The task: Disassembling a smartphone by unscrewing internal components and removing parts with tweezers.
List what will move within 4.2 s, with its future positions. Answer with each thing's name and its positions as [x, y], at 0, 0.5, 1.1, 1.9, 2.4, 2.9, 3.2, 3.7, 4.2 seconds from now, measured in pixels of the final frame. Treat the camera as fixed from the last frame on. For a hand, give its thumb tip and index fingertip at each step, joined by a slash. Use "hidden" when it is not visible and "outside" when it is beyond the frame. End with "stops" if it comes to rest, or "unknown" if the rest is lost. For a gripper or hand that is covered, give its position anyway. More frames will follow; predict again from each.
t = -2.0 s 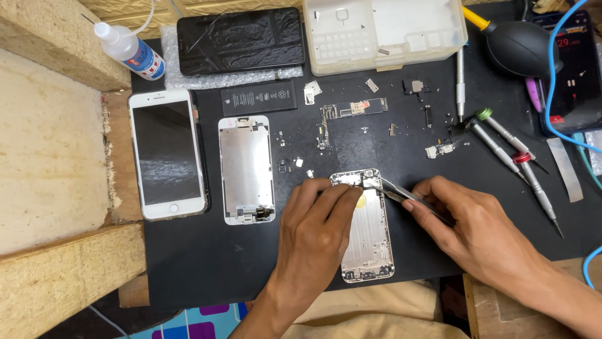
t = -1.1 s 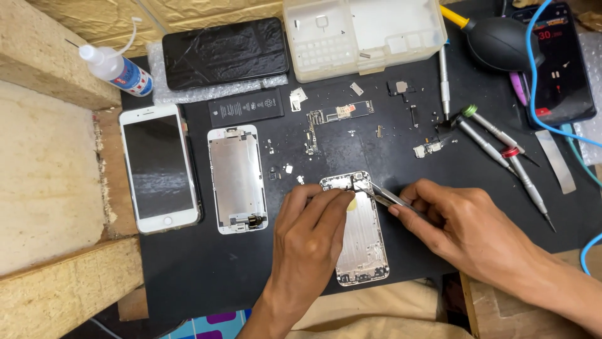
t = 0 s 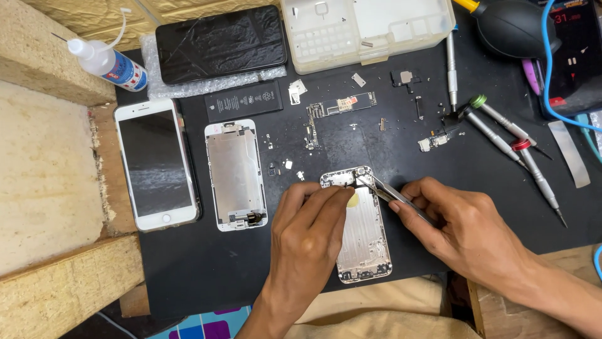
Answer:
metal tweezers: [399, 199] [400, 201] [398, 202] [396, 201] [397, 202] [397, 201] [397, 201] [417, 191] [411, 194]
right hand: [398, 211]/[407, 208] [400, 213]/[409, 208] [399, 213]/[408, 207] [398, 212]/[409, 207] [398, 213]/[408, 206] [398, 211]/[409, 204] [398, 211]/[408, 205] [416, 204]/[421, 194] [399, 207]/[404, 191]

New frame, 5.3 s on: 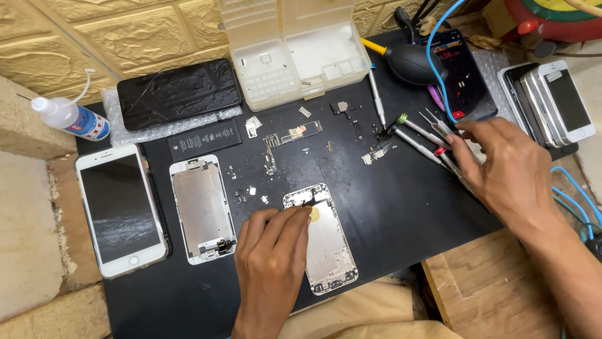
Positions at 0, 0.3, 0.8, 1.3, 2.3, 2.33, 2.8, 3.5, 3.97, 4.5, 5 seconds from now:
silver phone rear housing: [321, 239] [321, 239] [321, 239] [321, 239] [321, 239] [321, 239] [321, 239] [321, 239] [321, 239] [327, 238] [324, 206]
red-capped screwdriver: [457, 172] [459, 173] [461, 175] [464, 177] [455, 138] stops
green-capped screwdriver: [429, 137] [419, 130] [441, 131] [428, 145] stops
black-capped screwdriver: [420, 149] [421, 146] [427, 138] [415, 149] [410, 150] [410, 150] [424, 137] [418, 144] stops
left hand: [306, 219]/[307, 207] [307, 218]/[308, 208] [308, 218]/[308, 208] [309, 219]/[309, 208] [311, 218]/[310, 208] [311, 219]/[310, 209] [310, 219]/[309, 208] [309, 217]/[309, 206] [301, 219]/[309, 205] [294, 221]/[302, 206] [285, 222]/[288, 209]
right hand: [450, 140]/[458, 130] [418, 148]/[421, 130] [430, 143]/[444, 125] [448, 169]/[452, 163] [411, 157]/[421, 151] [413, 156]/[422, 150] [422, 143]/[431, 137] [414, 153]/[422, 146] [335, 230]/[344, 206] [330, 220]/[333, 212] [326, 180]/[315, 176]

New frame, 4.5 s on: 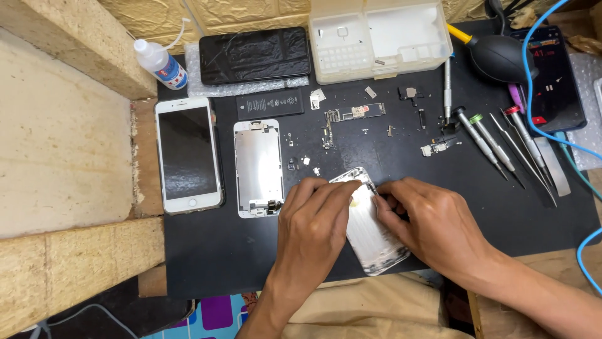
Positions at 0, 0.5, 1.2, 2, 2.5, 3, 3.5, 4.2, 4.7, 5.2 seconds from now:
silver phone rear housing: [369, 221] [370, 191] [374, 191] [380, 190] [375, 189] [373, 188] [372, 187] [377, 188] [381, 193] [383, 198]
small black flex cable: hidden hidden hidden hidden hidden hidden hidden [390, 140] [361, 155] [359, 160]
left hand: [345, 196]/[357, 182] [336, 195]/[343, 182] [333, 189]/[343, 177] [334, 186]/[344, 188] [334, 181]/[341, 177] [331, 181]/[334, 173] [331, 182]/[333, 170] [371, 209]/[344, 177] [376, 220]/[350, 174] [374, 225]/[349, 187]
right hand: [377, 203]/[382, 196] [380, 164]/[369, 158] [381, 172]/[376, 163] [368, 182]/[367, 164] [349, 183]/[350, 172] [346, 176]/[350, 168] [350, 177]/[356, 171] [392, 150]/[399, 142] [370, 153]/[369, 144] [375, 155]/[364, 148]

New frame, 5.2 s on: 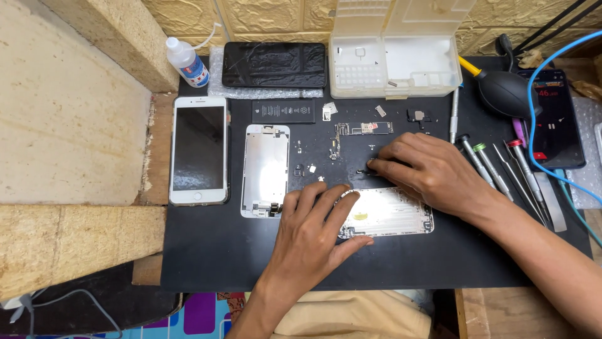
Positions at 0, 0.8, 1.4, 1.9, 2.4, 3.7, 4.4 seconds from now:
small black flex cable: [365, 172] [371, 172] [365, 163] [371, 165] [356, 152] [356, 146] [356, 146]
left hand: [373, 238]/[353, 197] [373, 240]/[353, 207] [373, 242]/[352, 209] [374, 242]/[352, 209] [373, 243]/[351, 209] [361, 250]/[332, 216] [357, 249]/[333, 221]
right hand: [381, 169]/[371, 162] [380, 176]/[375, 166] [367, 160]/[367, 152] [372, 159]/[379, 155] [359, 144]/[365, 140] [391, 244]/[387, 187] [361, 184]/[354, 168]

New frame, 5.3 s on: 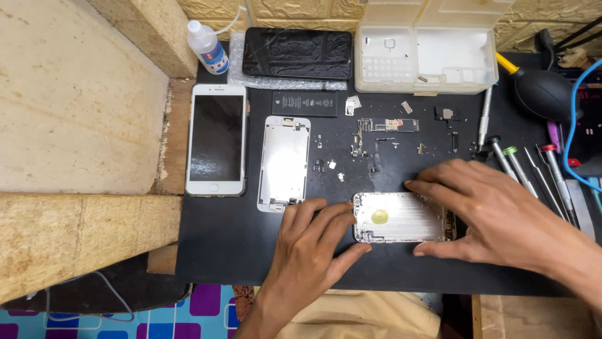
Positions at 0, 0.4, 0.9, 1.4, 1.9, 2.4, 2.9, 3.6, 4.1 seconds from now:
silver phone rear housing: [404, 218] [407, 211] [405, 196] [380, 227] [378, 234] [380, 222] [375, 214] stops
left hand: [369, 247]/[353, 220] [371, 241]/[351, 224] [381, 223]/[385, 226] [362, 199]/[373, 190] [378, 200]/[381, 205] [385, 252]/[370, 197] [373, 241]/[365, 198] [360, 241]/[361, 204] [370, 236]/[367, 204]
right hand: [416, 253]/[408, 184] [414, 242]/[414, 187] [394, 240]/[421, 178] [421, 259]/[422, 167] [415, 263]/[408, 188] [410, 253]/[411, 193] [405, 245]/[405, 188] [559, 188]/[555, 179] [559, 187]/[565, 185]

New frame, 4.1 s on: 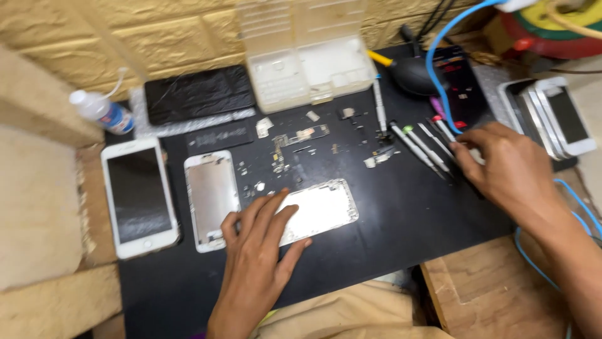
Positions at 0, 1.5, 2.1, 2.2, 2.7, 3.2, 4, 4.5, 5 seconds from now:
red-capped screwdriver: [455, 143] [462, 147] [470, 140] [476, 135] [491, 117] [427, 167] [377, 177] stops
left hand: [307, 240]/[297, 211] [301, 243]/[279, 212] [303, 245]/[278, 215] [303, 246]/[278, 217] [304, 245]/[277, 218] [305, 247]/[270, 209] stops
right hand: [456, 147]/[462, 144] [458, 144]/[463, 144] [469, 138]/[470, 132] [476, 133]/[475, 130] [484, 134]/[482, 129] [429, 169]/[431, 157] [382, 178]/[375, 158] [380, 181]/[373, 163] [381, 181]/[375, 163]

